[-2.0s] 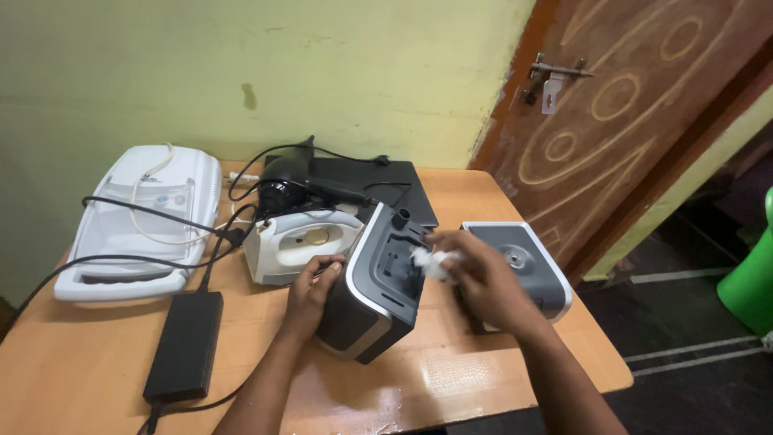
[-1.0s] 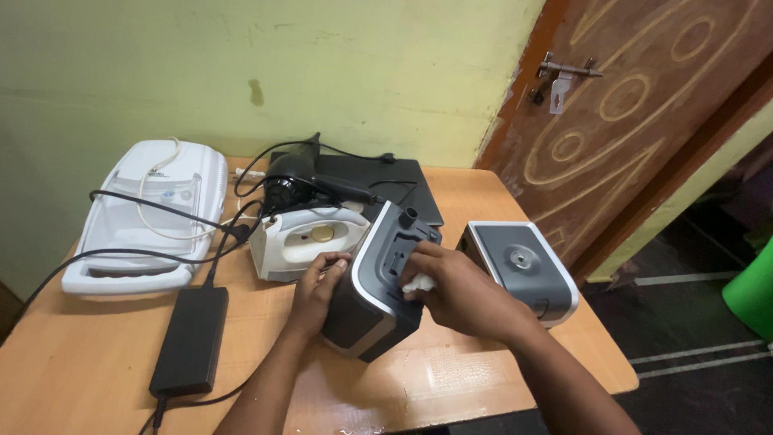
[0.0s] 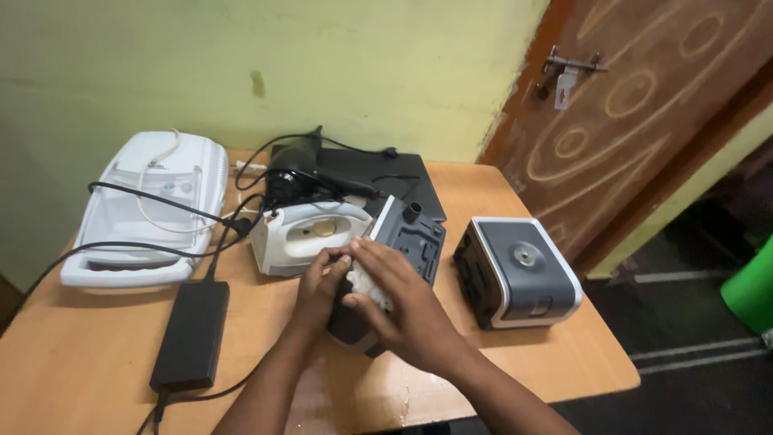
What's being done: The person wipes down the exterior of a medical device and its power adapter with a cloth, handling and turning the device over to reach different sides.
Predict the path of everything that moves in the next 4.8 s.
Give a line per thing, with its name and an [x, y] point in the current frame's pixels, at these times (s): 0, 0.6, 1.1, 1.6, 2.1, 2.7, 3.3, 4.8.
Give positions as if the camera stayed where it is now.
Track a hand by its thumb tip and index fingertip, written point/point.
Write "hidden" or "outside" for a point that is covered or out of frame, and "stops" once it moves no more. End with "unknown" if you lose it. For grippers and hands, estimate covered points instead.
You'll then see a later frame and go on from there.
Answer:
gray and white medical device with screen and knob: [382, 278] [380, 281] [379, 284] [381, 282] [376, 281] [370, 278] stops
crumpled white cleaning cloth: [366, 285] [374, 293] [439, 292] [443, 267] [427, 301] [415, 300] [435, 250] [382, 355]
left hand: [344, 264]/[352, 258] [341, 265]/[351, 261] [340, 265]/[351, 259] [338, 266]/[349, 261] [334, 265]/[347, 259] [325, 258]/[344, 255] stops
right hand: [351, 300]/[351, 247] [379, 299]/[362, 268] [444, 300]/[438, 282] [443, 265]/[446, 253] [421, 314]/[428, 300] [416, 293]/[423, 287] [443, 239]/[442, 238] [381, 352]/[388, 342]

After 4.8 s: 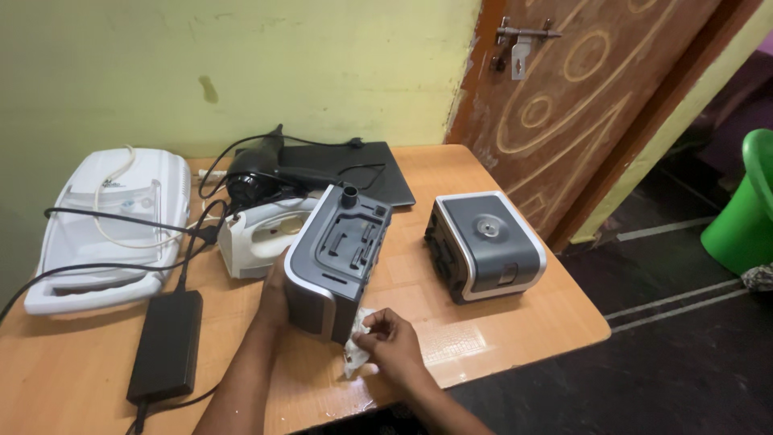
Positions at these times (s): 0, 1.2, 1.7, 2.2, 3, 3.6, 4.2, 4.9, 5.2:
gray and white medical device with screen and knob: [336, 265] [338, 268] [336, 271] [337, 273] [334, 270] [337, 272] [339, 271] [360, 276] [377, 292]
crumpled white cleaning cloth: [358, 341] [366, 305] [384, 305] [373, 311] [360, 315] [392, 257] [393, 257] [420, 293] [431, 323]
left hand: [285, 250]/[308, 244] [289, 253]/[314, 247] [288, 253]/[316, 247] [289, 255]/[316, 249] [283, 259]/[307, 251] [293, 257]/[316, 248] [295, 255]/[320, 247] [326, 260]/[329, 243] [377, 279]/[369, 252]
right hand: [357, 338]/[362, 327] [364, 326]/[368, 296] [377, 319]/[388, 297] [376, 313]/[381, 294] [356, 335]/[360, 323] [389, 264]/[393, 252] [388, 264]/[395, 252] [419, 307]/[415, 269] [430, 331]/[425, 308]

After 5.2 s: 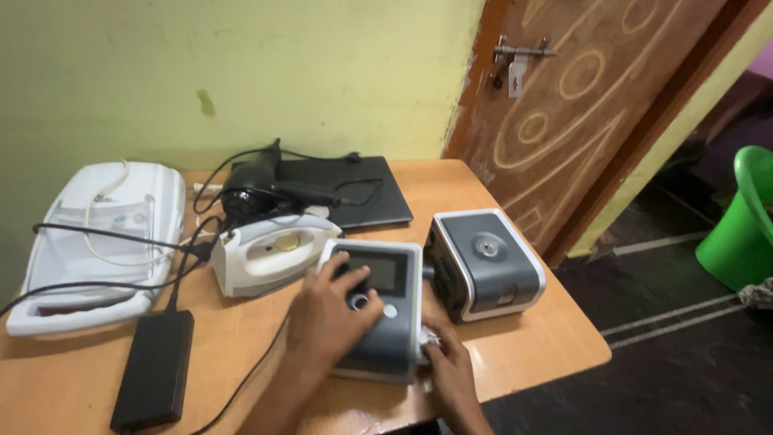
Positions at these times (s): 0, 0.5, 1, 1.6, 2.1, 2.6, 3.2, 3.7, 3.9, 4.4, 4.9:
gray and white medical device with screen and knob: [372, 309] [376, 316] [377, 317] [370, 302] [373, 285] [370, 310] stops
crumpled white cleaning cloth: [428, 340] [413, 329] [393, 279] [389, 238] [382, 237] [404, 258] [344, 247] [414, 291] [411, 368] [351, 337] [338, 252]
left hand: [372, 298]/[364, 269] [386, 317]/[372, 275] [383, 315]/[353, 272] [343, 247]/[340, 222] [333, 225]/[343, 207] [328, 252]/[337, 239] [320, 250]/[335, 242] [325, 254]/[334, 242] [325, 256]/[335, 245] [326, 253]/[337, 244] [312, 248]/[335, 242]
right hand: [427, 348]/[421, 324] [424, 348]/[416, 328] [403, 286]/[398, 268] [398, 244]/[387, 226] [385, 241]/[386, 229] [404, 265]/[401, 259] [350, 244]/[342, 240] [419, 303]/[419, 302] [418, 387]/[416, 376] [361, 350]/[349, 336] [334, 284]/[327, 276]

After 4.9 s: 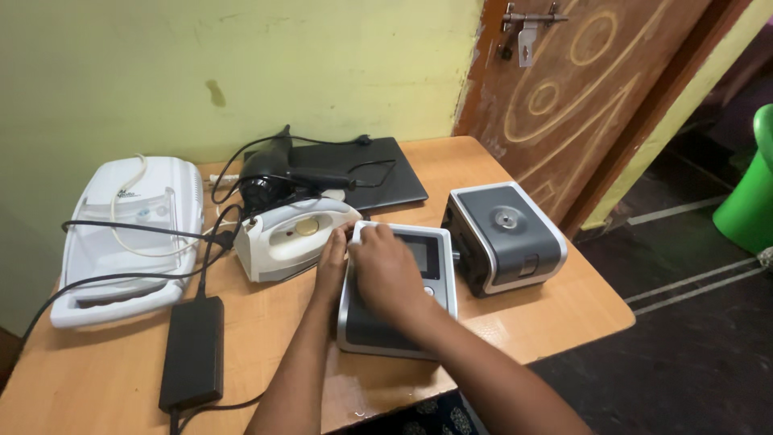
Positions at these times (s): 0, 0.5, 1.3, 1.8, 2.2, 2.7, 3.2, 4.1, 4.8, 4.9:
crumpled white cleaning cloth: [362, 231] [360, 314] [351, 347] [372, 355] [420, 359] [472, 337] [395, 258] [408, 242] [420, 270] [421, 271]
left hand: [335, 231]/[356, 224] [337, 233]/[358, 227] [339, 232]/[358, 228] [340, 232]/[357, 227] [341, 231]/[359, 227] [341, 224]/[344, 205] [395, 268]/[392, 243] [395, 285]/[397, 264] [382, 284]/[394, 252] [383, 283]/[393, 252]
right hand: [361, 262]/[354, 255] [350, 352]/[346, 314] [358, 380]/[352, 354] [384, 391]/[374, 360] [437, 386]/[424, 357] [480, 345]/[475, 330] [415, 234]/[413, 245] [390, 256]/[400, 235] [422, 283]/[408, 265] [416, 285]/[408, 266]

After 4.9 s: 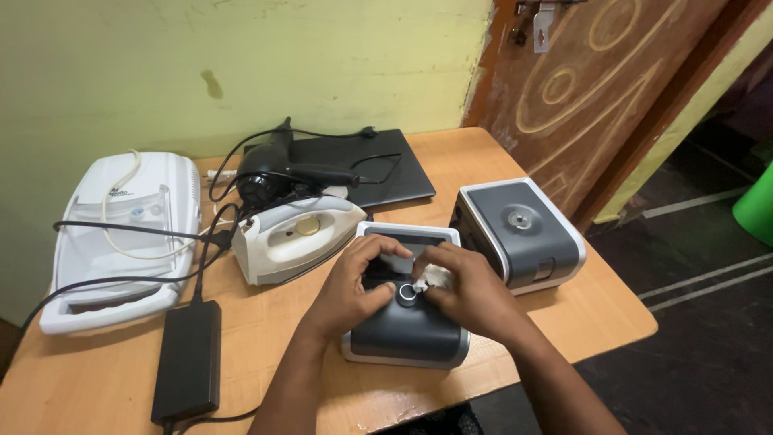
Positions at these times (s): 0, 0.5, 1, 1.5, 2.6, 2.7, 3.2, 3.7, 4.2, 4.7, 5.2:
crumpled white cleaning cloth: [431, 278] [421, 283] [422, 279] [430, 282] [400, 277] [391, 287] [433, 293] [382, 308] [372, 291] [410, 328] [469, 272]
left hand: [390, 290]/[403, 257] [389, 290]/[403, 260] [382, 286]/[398, 256] [369, 268]/[380, 242] [362, 255]/[370, 235] [361, 254]/[369, 234] [362, 255]/[371, 236] [363, 255]/[372, 237] [364, 253]/[379, 236] [363, 257]/[373, 238] [376, 265]/[379, 246]
right hand: [426, 292]/[417, 273] [430, 296]/[419, 274] [435, 295]/[417, 281] [424, 291]/[414, 275] [408, 283]/[386, 277] [401, 298]/[373, 295] [428, 303]/[431, 289] [407, 315]/[391, 299] [395, 309]/[392, 300] [421, 326]/[409, 313] [467, 267]/[475, 259]

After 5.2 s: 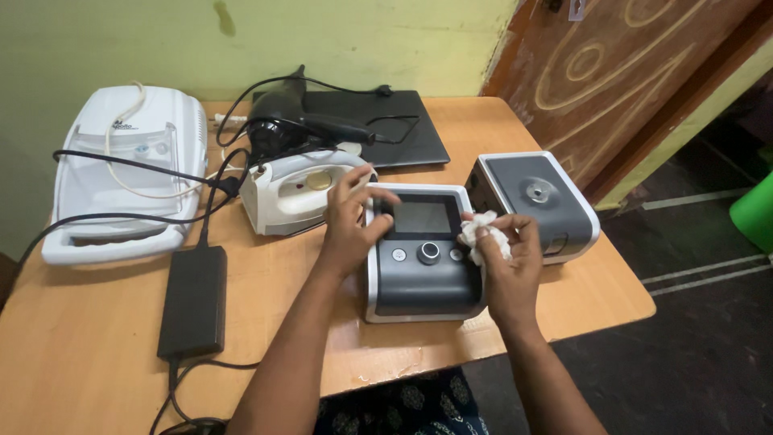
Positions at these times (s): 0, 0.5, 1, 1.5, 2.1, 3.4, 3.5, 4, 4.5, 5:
gray and white medical device with screen and knob: [425, 254] [427, 252] [426, 253] [424, 253] [423, 249] [430, 244] [430, 243] [406, 263] [400, 252] [398, 251]
crumpled white cleaning cloth: [483, 234] [484, 235] [460, 234] [450, 236] [424, 274] [363, 188] [361, 183] [369, 250] [342, 200] [345, 180]
left hand: [388, 221]/[392, 202] [422, 267]/[429, 247] [422, 270]/[424, 248] [417, 264]/[426, 246] [402, 224]/[408, 208] [332, 178]/[372, 171] [328, 178]/[372, 172] [386, 261]/[359, 224] [350, 199]/[341, 188] [362, 188]/[355, 195]
right hand: [483, 229]/[491, 222] [482, 228]/[492, 222] [464, 250]/[446, 249] [454, 258]/[437, 247] [436, 276]/[442, 263] [334, 238]/[370, 183] [334, 230]/[370, 176] [403, 197]/[397, 168] [406, 201]/[397, 194] [390, 216]/[388, 204]

